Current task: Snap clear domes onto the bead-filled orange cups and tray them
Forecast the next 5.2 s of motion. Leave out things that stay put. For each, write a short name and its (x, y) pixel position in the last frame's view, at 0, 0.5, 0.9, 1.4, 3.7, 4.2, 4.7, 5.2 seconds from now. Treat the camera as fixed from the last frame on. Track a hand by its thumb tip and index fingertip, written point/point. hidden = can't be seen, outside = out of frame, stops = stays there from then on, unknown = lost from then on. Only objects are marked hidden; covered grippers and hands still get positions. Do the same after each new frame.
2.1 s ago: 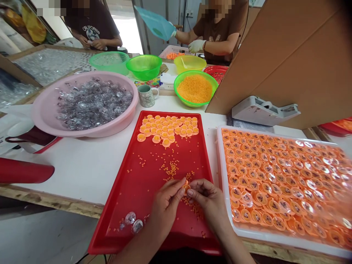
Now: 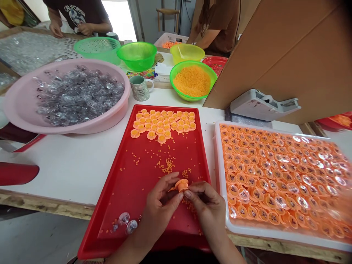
orange bead-filled cup: hidden hidden hidden hidden (162, 170) (149, 185) (164, 191) (171, 192)
clear plastic dome: hidden hidden hidden hidden hidden hidden (171, 197) (186, 188)
left hand: (182, 193)/(181, 178) (181, 193)/(181, 183) (182, 194)/(178, 185) (182, 192)/(185, 185) (167, 163)/(168, 161) (149, 181)/(154, 175) (165, 180)/(167, 186) (174, 177)/(174, 183)
right hand: (186, 192)/(187, 192) (185, 194)/(186, 197) (186, 194)/(186, 200) (189, 193)/(188, 186) unknown

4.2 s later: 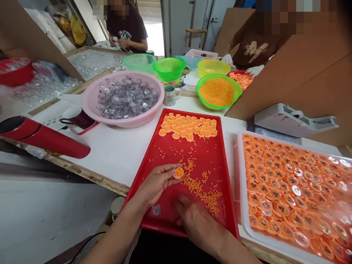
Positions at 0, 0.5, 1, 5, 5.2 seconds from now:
orange bead-filled cup: (178, 173) (192, 179) (197, 182) hidden hidden
orange bead-filled cup: hidden hidden hidden (225, 164) (220, 177)
clear plastic dome: hidden (197, 186) (209, 183) hidden hidden
left hand: (179, 169)/(182, 166) (193, 170)/(194, 176) (200, 170)/(199, 176) (226, 170)/(222, 164) (222, 181)/(223, 173)
right hand: (186, 218)/(178, 221) (205, 192)/(195, 182) (211, 186)/(208, 182) outside/(349, 215) (254, 196)/(247, 190)

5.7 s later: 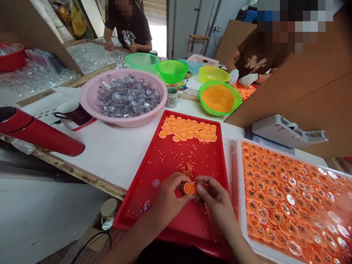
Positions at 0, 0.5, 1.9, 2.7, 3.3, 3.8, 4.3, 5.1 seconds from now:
orange bead-filled cup: (189, 188) (179, 187) (154, 168) (194, 179) (200, 186) (203, 187) (206, 186) (223, 189)
clear plastic dome: hidden hidden (167, 187) (204, 185) (201, 184) (203, 185) (206, 183) (224, 186)
left hand: (194, 193)/(193, 185) (182, 192)/(181, 185) (159, 168)/(158, 160) (200, 182)/(199, 172) (201, 184)/(204, 180) (203, 189)/(208, 180) (201, 189)/(210, 182) (218, 196)/(223, 181)
right hand: (196, 185)/(196, 182) (196, 185)/(196, 187) (163, 189)/(165, 190) (207, 182)/(205, 183) (204, 185)/(203, 185) (206, 187)/(205, 186) (209, 191)/(211, 182) (230, 197)/(228, 194)

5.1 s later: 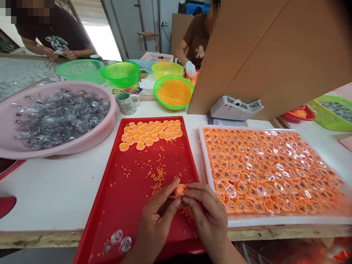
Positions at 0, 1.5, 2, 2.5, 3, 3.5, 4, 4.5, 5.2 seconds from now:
orange bead-filled cup: (180, 191) (306, 185) hidden hidden hidden hidden hidden hidden hidden
orange bead-filled cup: hidden hidden hidden hidden hidden (123, 177) (155, 199) (164, 198) (170, 206)
clear plastic dome: (180, 187) (307, 183) hidden hidden hidden hidden hidden hidden hidden
clear plastic dome: hidden hidden hidden hidden hidden hidden (174, 211) (179, 202) (171, 204)
right hand: (188, 197)/(184, 195) (318, 190)/(302, 186) (228, 196)/(228, 201) unknown

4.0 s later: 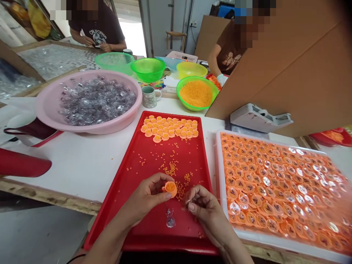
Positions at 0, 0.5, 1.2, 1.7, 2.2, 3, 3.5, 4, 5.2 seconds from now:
orange bead-filled cup: (171, 188) (179, 189) (182, 199) (185, 204) (186, 198) (193, 197) (245, 211) hidden hidden
clear plastic dome: (188, 204) (192, 197) (183, 197) (185, 202) (186, 195) (193, 194) (245, 209) hidden hidden
left hand: (173, 193)/(173, 183) (183, 195)/(183, 183) (182, 202)/(190, 190) (183, 203)/(190, 203) (189, 204)/(194, 190) (192, 201)/(196, 191) (186, 178)/(189, 175) (162, 140)/(159, 139) (162, 146)/(160, 147)
right hand: (188, 205)/(190, 201) (193, 196)/(195, 195) (187, 200)/(189, 204) (191, 204)/(187, 209) (191, 200)/(191, 201) (200, 205)/(197, 198) (254, 213)/(251, 211) (232, 220)/(229, 216) (176, 187)/(183, 171)

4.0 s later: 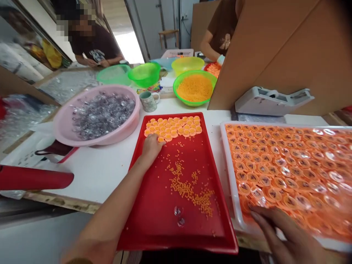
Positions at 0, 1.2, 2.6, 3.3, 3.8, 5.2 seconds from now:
orange bead-filled cup: hidden (159, 146) (176, 191) (173, 194) (171, 199) (174, 196)
clear plastic dome: hidden (183, 220) (183, 220) (183, 220) (183, 220) (201, 190)
left hand: (164, 141)/(161, 141) (165, 148)/(163, 149) (178, 200)/(178, 193) (174, 202)/(175, 196) (174, 209)/(176, 198) (176, 187)/(180, 185)
right hand: (245, 218)/(242, 214) (184, 187)/(189, 170) (181, 168)/(182, 184) (188, 183)/(191, 181) (194, 192)/(194, 190) (193, 188)/(195, 186)

